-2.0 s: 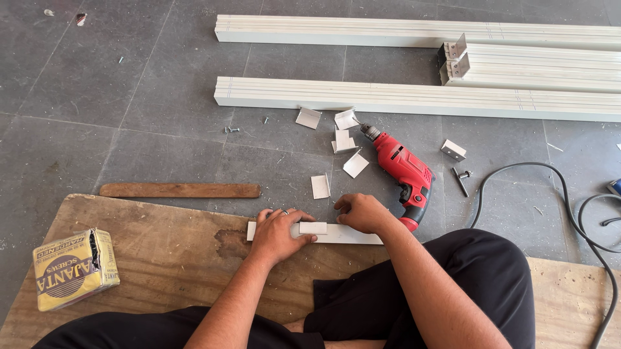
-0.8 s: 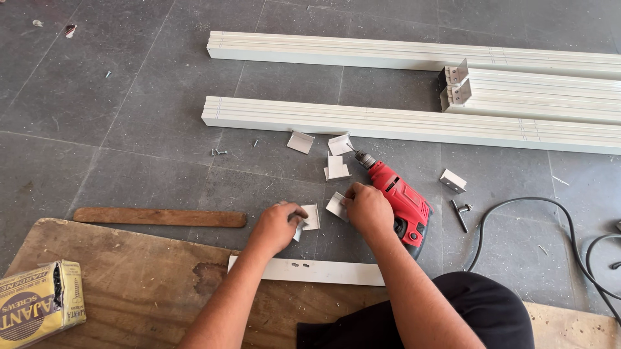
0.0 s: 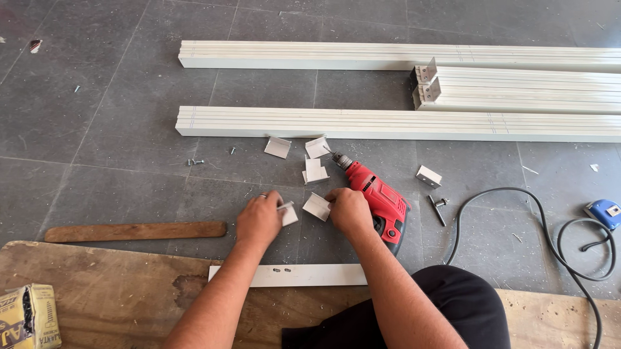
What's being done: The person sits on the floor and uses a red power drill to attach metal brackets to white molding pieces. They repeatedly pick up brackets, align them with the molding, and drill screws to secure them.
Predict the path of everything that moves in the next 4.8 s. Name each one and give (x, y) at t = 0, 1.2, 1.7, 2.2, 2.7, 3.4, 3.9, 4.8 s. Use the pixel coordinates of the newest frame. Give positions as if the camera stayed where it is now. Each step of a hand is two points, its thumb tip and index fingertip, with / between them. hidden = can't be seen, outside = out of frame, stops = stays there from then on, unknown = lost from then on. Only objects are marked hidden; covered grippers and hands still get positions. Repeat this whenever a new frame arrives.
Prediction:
white angle bracket stack: (287, 213) (275, 210) (274, 209) (279, 210) (278, 208) (288, 208) (287, 212) (294, 194)
white angle bracket: (317, 207) (277, 204) hidden hidden hidden hidden hidden hidden
white angle bracket: (314, 169) (314, 169) (314, 169) (314, 169) (317, 169) (327, 190) (291, 204) hidden
left hand: (286, 210)/(279, 204) (271, 214)/(266, 209) (304, 218)/(305, 219) (281, 211)/(273, 209) (273, 210)/(265, 204) (287, 210)/(275, 206) (275, 197)/(273, 202) (291, 202)/(281, 192)
right hand: (333, 205)/(328, 200) (317, 206)/(313, 200) (334, 197)/(331, 185) (299, 203)/(295, 195) (317, 201)/(316, 182) (322, 188)/(320, 177) (302, 207)/(286, 194) (296, 201)/(297, 180)

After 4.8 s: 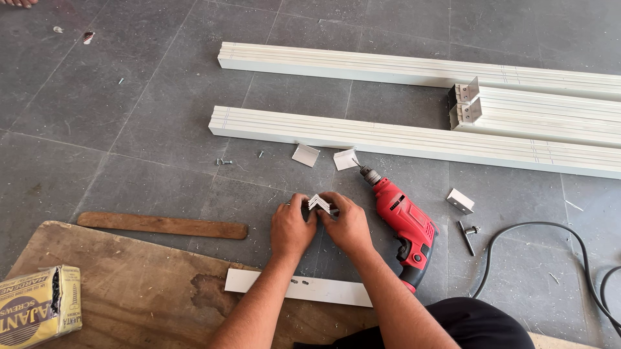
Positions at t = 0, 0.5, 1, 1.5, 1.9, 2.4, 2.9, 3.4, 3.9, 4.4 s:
white angle bracket stack: (318, 205) (318, 205) (318, 204) (304, 208) (317, 204) stops
white angle bracket: (306, 155) (306, 155) (304, 161) (320, 199) (320, 201) hidden hidden hidden hidden hidden
white angle bracket: (345, 159) (345, 159) (345, 159) (345, 159) (345, 159) (345, 159) (336, 166) (337, 219) stops
left hand: (314, 212)/(305, 201) (311, 212)/(305, 184) (297, 152)/(295, 146) (311, 207)/(305, 202) (318, 222)/(316, 189) (318, 212)/(319, 191) (319, 214)/(314, 194) (320, 217)/(314, 191) (321, 226)/(316, 186) (321, 230)/(316, 187)
right hand: (320, 212)/(323, 191) (319, 214)/(323, 191) (328, 198)/(341, 177) (324, 206)/(328, 197) (322, 216)/(335, 214) (335, 203)/(343, 194) (338, 156)/(337, 153) (343, 221)/(345, 215) (342, 225)/(339, 209) (338, 224)/(344, 216)

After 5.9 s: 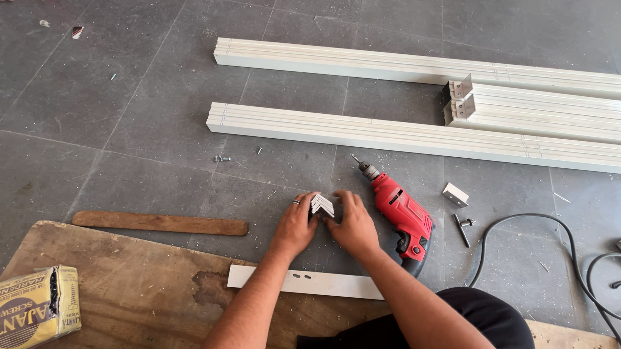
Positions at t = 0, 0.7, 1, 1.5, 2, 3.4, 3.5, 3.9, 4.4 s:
left hand: (317, 217)/(316, 191) (318, 216)/(315, 194) (317, 217)/(316, 194) (317, 217)/(316, 196) (318, 215)/(316, 196) (316, 220)/(315, 194) (314, 222)/(314, 191) (314, 204)/(322, 194) (314, 203)/(317, 190)
right hand: (326, 218)/(336, 195) (324, 219)/(324, 191) (333, 202)/(323, 189) (331, 205)/(321, 193) (332, 205)/(320, 194) (338, 219)/(346, 223) (329, 228)/(339, 222) (327, 222)/(335, 220) (340, 228)/(346, 223)

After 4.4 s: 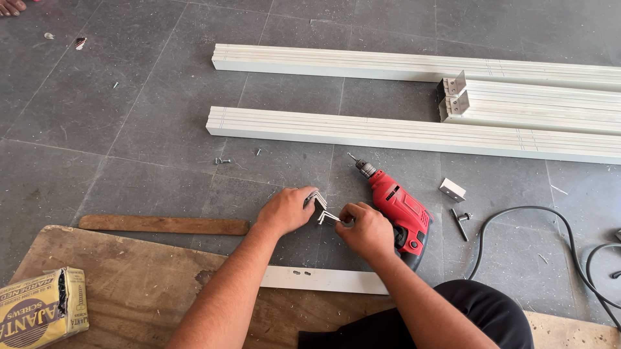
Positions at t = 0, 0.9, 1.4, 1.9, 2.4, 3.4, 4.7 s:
red power drill: (401, 208) (401, 208) (396, 201) (399, 196) (429, 159) (399, 185) (366, 214)
white angle bracket stack: (314, 199) (101, 222) outside stops
white angle bracket: (328, 216) (346, 219) (305, 197) (305, 197) (307, 198) (300, 277) (310, 276)
left hand: (313, 202)/(315, 189) (88, 213)/(90, 207) outside (251, 206)/(244, 200) (298, 194)/(292, 190) (288, 290)/(294, 271) (314, 297)/(307, 266)
right hand: (338, 225)/(345, 220) (335, 199)/(338, 192) (379, 182)/(392, 168) (416, 193)/(402, 204) (450, 193)/(419, 173) (413, 196)/(390, 174) (381, 243)/(369, 193)

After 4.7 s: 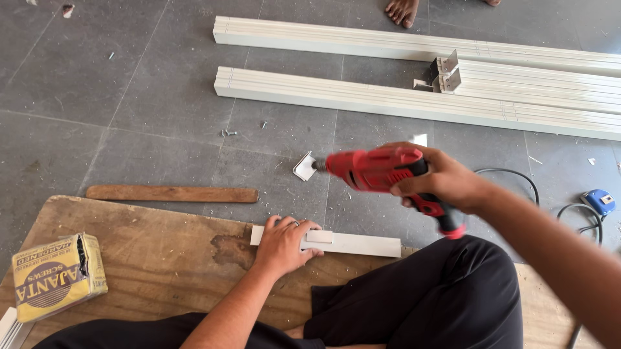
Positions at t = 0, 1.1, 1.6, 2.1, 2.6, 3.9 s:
red power drill: (380, 170) (382, 225) (369, 225) (359, 233) (355, 231) (348, 232)
right hand: (396, 193)/(380, 153) (392, 258)/(371, 204) (372, 254)/(358, 205) (372, 261)/(347, 216) (373, 253)/(338, 213) (371, 245)/(327, 219)

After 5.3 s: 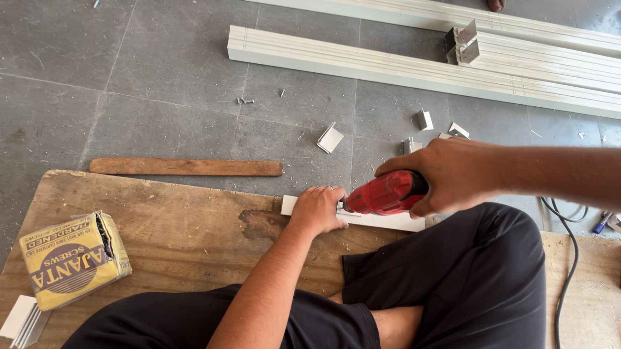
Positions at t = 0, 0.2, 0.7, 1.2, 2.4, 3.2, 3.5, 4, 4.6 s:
red power drill: (391, 192) (392, 192) (395, 193) (397, 193) (390, 212) (385, 212) (387, 206) (384, 209) (392, 214)
right hand: (412, 219)/(377, 173) (414, 218)/(380, 173) (416, 221)/(382, 173) (419, 222)/(385, 172) (423, 234)/(377, 198) (424, 227)/(371, 198) (424, 219)/(374, 193) (418, 218)/(369, 195) (428, 230)/(372, 208)

